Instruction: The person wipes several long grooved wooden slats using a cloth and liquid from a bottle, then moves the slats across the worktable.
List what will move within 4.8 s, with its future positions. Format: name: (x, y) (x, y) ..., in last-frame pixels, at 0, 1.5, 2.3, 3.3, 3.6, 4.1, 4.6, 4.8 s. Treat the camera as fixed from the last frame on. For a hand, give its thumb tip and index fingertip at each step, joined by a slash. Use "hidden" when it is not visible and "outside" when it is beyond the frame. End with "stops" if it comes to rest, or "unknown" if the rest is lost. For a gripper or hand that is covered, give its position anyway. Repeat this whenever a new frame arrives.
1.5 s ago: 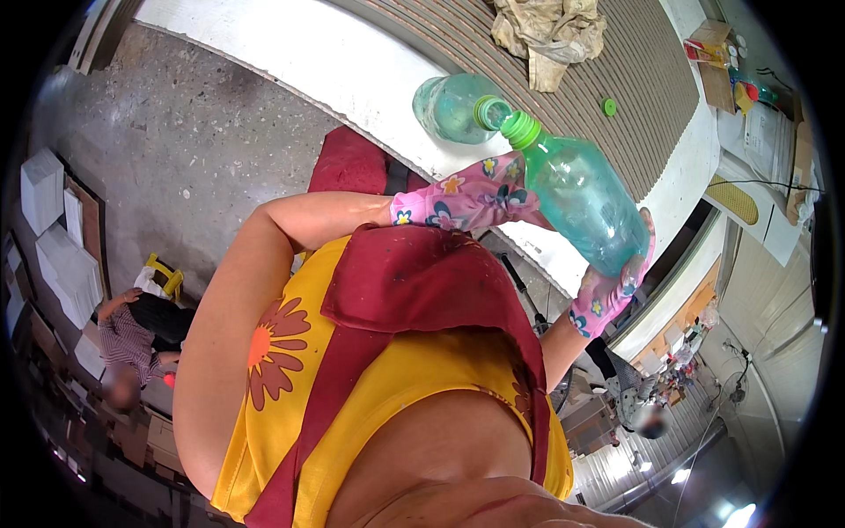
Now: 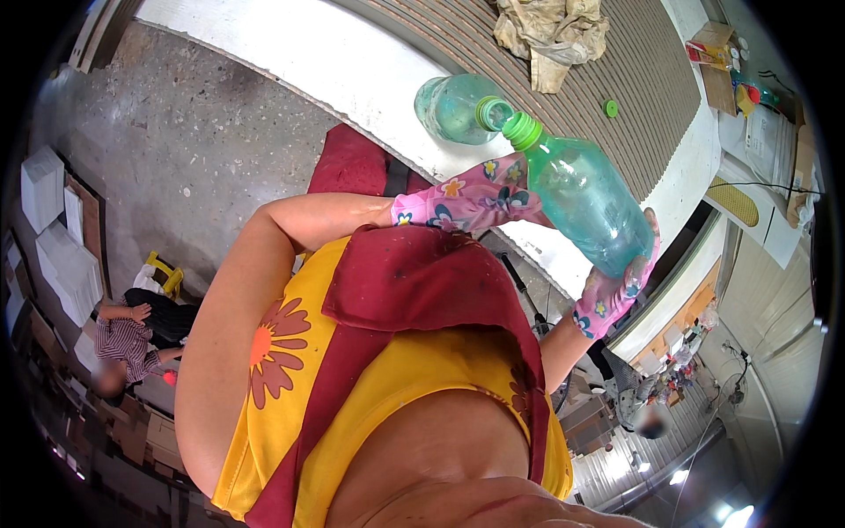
left hand: (514, 202)/(533, 161) (442, 144)/(432, 69) (424, 137)/(389, 62) (422, 132)/(390, 60) unknown
right hand: (643, 256)/(649, 215) (652, 245)/(648, 214) (651, 249)/(653, 212) (652, 255)/(655, 217) (652, 256)/(657, 217) (653, 265)/(660, 217) (655, 265)/(664, 219) (656, 267)/(666, 220)

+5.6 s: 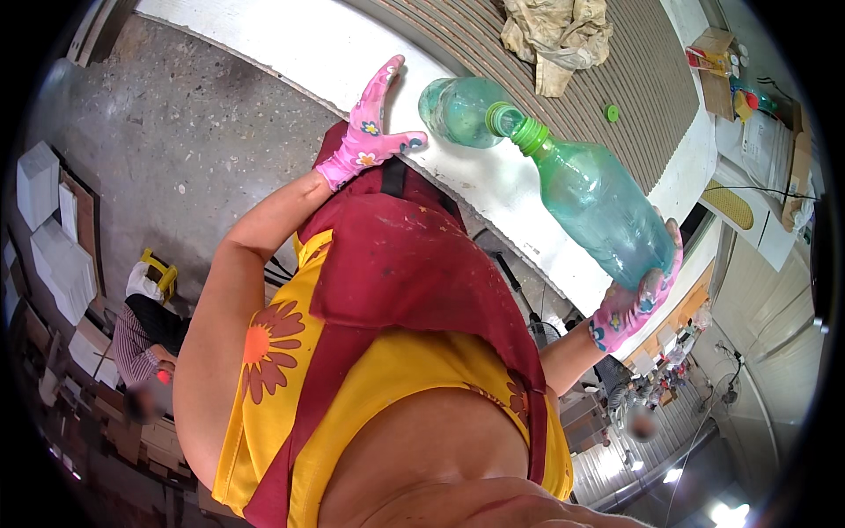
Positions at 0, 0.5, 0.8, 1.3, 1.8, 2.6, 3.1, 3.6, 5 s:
large green plastic bottle: (598, 207) (601, 209) (604, 208) (609, 206) (619, 206) (635, 187) (642, 175) (644, 181) (538, 173)
right hand: (658, 272)/(669, 223) (661, 272)/(674, 222) (668, 273)/(678, 223) (674, 274)/(686, 219) (685, 273)/(699, 217) (701, 273)/(761, 179) (688, 272)/(778, 141) (682, 260)/(762, 153) (582, 162)/(597, 150)

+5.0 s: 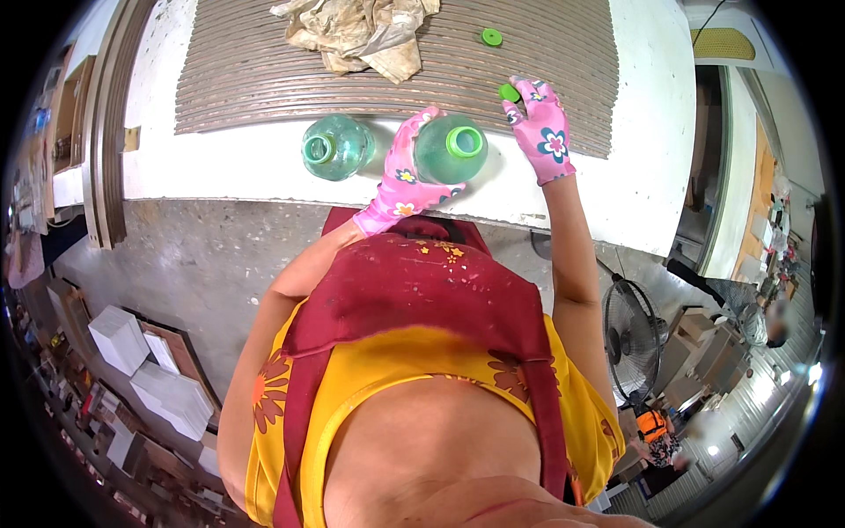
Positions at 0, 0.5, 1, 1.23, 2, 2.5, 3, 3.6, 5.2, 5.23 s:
large green plastic bottle: (450, 148) (448, 163) (467, 164) (470, 164) (482, 160) (485, 169) (475, 165) (485, 176) (529, 183) (526, 179)
plain green bottle cap: (508, 92) (527, 130) (491, 173) (494, 174) (517, 166) (520, 177) (527, 186) (530, 187) (595, 221) (592, 219)
left hand: (462, 187)/(433, 115) (456, 200)/(434, 125) (468, 199)/(460, 128) (467, 200)/(463, 129) (477, 198)/(481, 124) (477, 200)/(483, 129) (473, 199)/(483, 139) (461, 200)/(478, 123) (506, 199)/(503, 127) (502, 191)/(498, 122)
right hand: (507, 103)/(515, 80) (525, 138)/(535, 110) (508, 183)/(496, 157) (510, 187)/(492, 157) (525, 181)/(523, 153) (522, 207)/(522, 166) (524, 217)/(541, 185) (519, 209)/(526, 171) (595, 192)/(584, 185) (593, 192)/(582, 185)

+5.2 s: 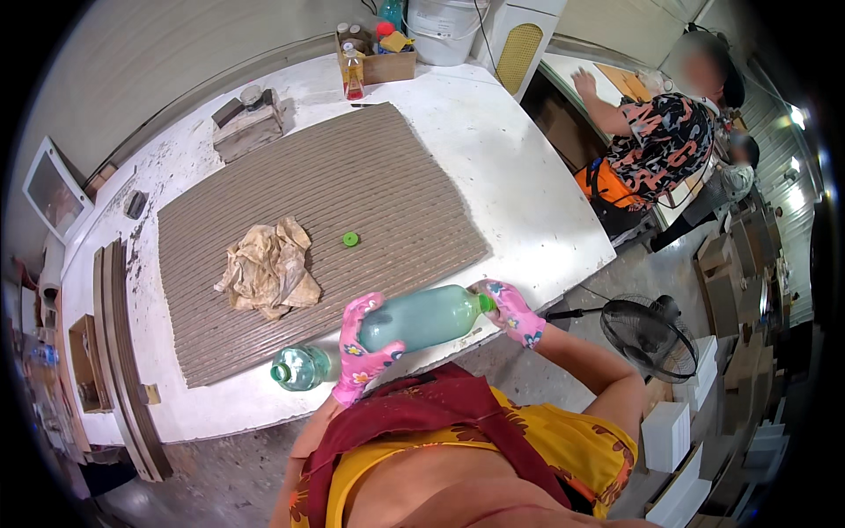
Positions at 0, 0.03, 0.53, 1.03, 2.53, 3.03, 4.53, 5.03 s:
large green plastic bottle: (422, 318) (419, 317) (408, 305) (406, 293) (363, 29) (355, 42) hidden hidden
plain green bottle cap: (487, 302) (483, 303) (470, 278) (468, 263) (388, 18) hidden hidden hidden
left hand: (406, 341)/(375, 299) (399, 337)/(372, 297) (378, 321)/(363, 295) (390, 325)/(363, 291) (380, 336)/(372, 319) unknown
right hand: (480, 283)/(470, 285) (478, 284)/(467, 287) (468, 274)/(456, 269) (467, 264)/(458, 262) (380, 24)/(385, 12) (362, 29)/(366, 22) (437, 131)/(390, 143) (365, 300)/(364, 281)

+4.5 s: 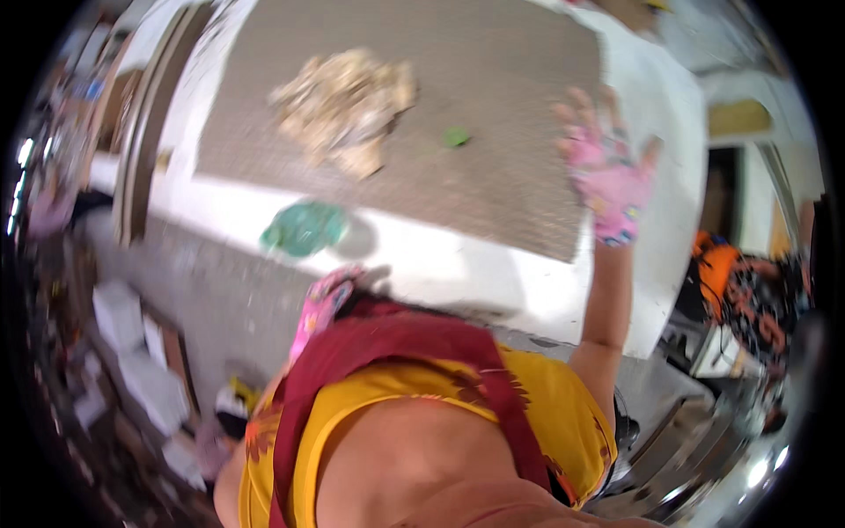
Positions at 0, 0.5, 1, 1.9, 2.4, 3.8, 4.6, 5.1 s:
green bottle cap with a hole: (457, 137) (457, 137) (485, 140) (357, 192) (271, 238) (300, 223) (303, 224) (312, 229)
left hand: (344, 289)/(353, 274) (269, 263)/(254, 210) (324, 256)/(331, 211) (319, 249)/(331, 207) (325, 241)/(334, 207) (319, 232)/(328, 209) (316, 241)/(331, 213) (312, 246)/(334, 201)
right hand: (654, 135)/(599, 92) (431, 218)/(447, 195) (476, 141)/(492, 127) (284, 257)/(250, 242) (283, 252)/(276, 233) (280, 250)/(289, 206) (285, 250)/(286, 217) (288, 249)/(291, 213)

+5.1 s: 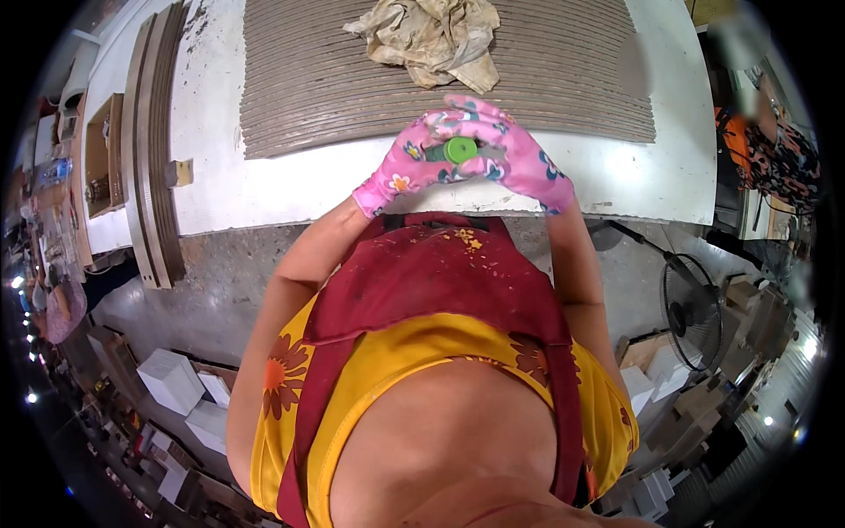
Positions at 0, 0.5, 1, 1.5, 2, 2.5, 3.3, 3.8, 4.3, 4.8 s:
small green plastic bottle: (452, 152) (453, 162) (450, 157) (447, 151) (455, 148) (461, 154) (449, 149) (440, 169) (434, 157) (441, 188)
green bottle cap with a hole: (461, 149) (458, 161) (455, 154) (450, 149) (457, 145) (466, 149) (451, 145) (445, 167) (455, 113) (479, 113)
crumpled beige cloth: (429, 36) (429, 36) (429, 36) (429, 36) (429, 36) (429, 36) (427, 25) (511, 58) (527, 84) (504, 95)
left hand: (453, 173)/(459, 122) (455, 177)/(462, 135) (465, 176)/(471, 144) (458, 170)/(464, 136) (458, 169)/(458, 120) (466, 173)/(467, 126) (470, 185)/(424, 108) (455, 201)/(432, 131) (441, 191)/(436, 139) (437, 214)/(449, 176)
right hand: (452, 172)/(438, 135) (452, 181)/(442, 139) (447, 174)/(444, 132) (451, 165)/(453, 127) (447, 158)/(455, 122) (452, 162)/(457, 128) (393, 49)/(394, 20) (494, 65)/(503, 33) (551, 73)/(528, 55) (543, 91)/(509, 64)

